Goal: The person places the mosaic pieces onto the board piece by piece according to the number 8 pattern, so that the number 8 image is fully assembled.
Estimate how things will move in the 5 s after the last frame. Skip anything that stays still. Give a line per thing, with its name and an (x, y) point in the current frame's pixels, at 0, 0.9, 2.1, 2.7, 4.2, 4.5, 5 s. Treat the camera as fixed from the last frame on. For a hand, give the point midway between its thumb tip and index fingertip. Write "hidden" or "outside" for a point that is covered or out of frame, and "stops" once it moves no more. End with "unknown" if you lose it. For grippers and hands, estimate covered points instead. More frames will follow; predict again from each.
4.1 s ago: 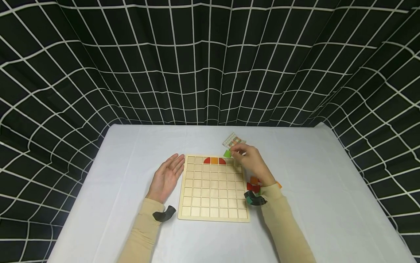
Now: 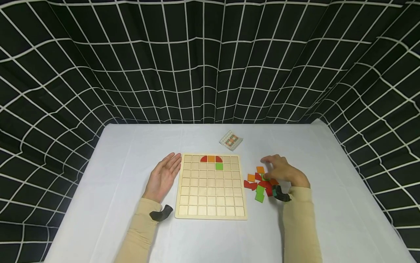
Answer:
green square mosaic tile: (264, 177) (264, 166) (228, 150) (206, 153) (203, 166) stops
right hand: (266, 170) (267, 169) (234, 148) (213, 151) (207, 163) (207, 164) (210, 159)

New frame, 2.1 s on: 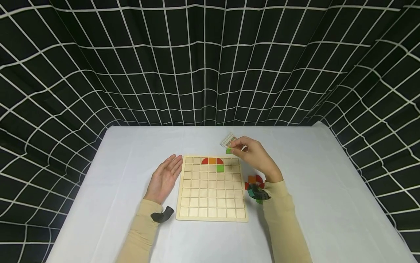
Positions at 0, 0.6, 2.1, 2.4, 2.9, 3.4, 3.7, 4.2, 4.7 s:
green square mosaic tile: (229, 151) (207, 154) (204, 168) stops
right hand: (235, 150) (214, 152) (208, 165) (208, 166) (211, 160) (226, 156) (239, 155) (254, 156) (261, 164)

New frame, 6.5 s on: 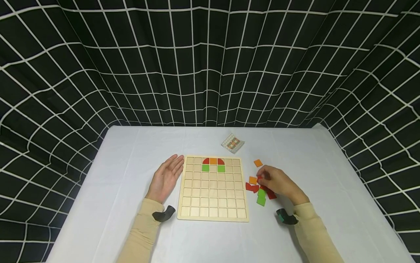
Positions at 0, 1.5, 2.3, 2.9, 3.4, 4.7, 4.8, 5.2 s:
red quarter-circle mosaic tile: (259, 178) (236, 159) (225, 165) (222, 173) (221, 175) stops
right hand: (262, 179) (244, 160) (233, 164) (229, 172) (227, 173) (226, 174) (226, 174) (226, 167)

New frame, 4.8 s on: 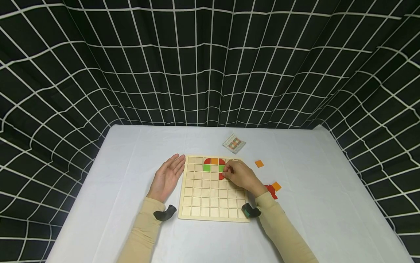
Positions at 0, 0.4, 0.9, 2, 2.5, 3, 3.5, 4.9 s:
red quarter-circle mosaic tile: (249, 187) (249, 187) (249, 187) (249, 187) (249, 187) (249, 185) (251, 184) (213, 163)
right hand: (227, 174) (227, 167) (240, 163) (252, 187) (252, 188) (252, 185) (255, 186) (218, 163)

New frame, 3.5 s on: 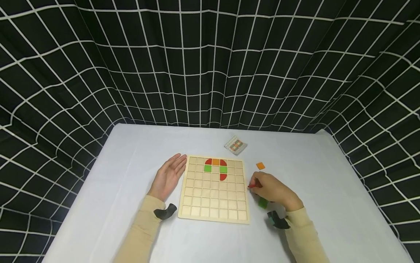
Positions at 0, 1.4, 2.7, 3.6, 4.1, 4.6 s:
red quarter-circle mosaic tile: (252, 185) (215, 163) (207, 172) stops
right hand: (256, 188) (220, 163) (212, 171) (214, 171) (214, 172) (248, 155)

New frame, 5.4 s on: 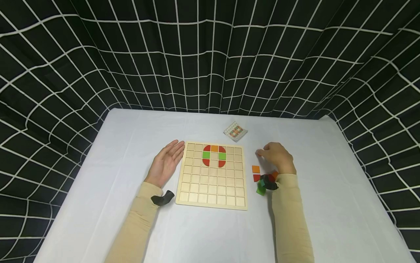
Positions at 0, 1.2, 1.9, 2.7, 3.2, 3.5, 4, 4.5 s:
orange square mosaic tile: (261, 153) (242, 143) (221, 150) (215, 160) (213, 163) stops
right hand: (265, 152) (248, 143) (227, 149) (220, 158) stops

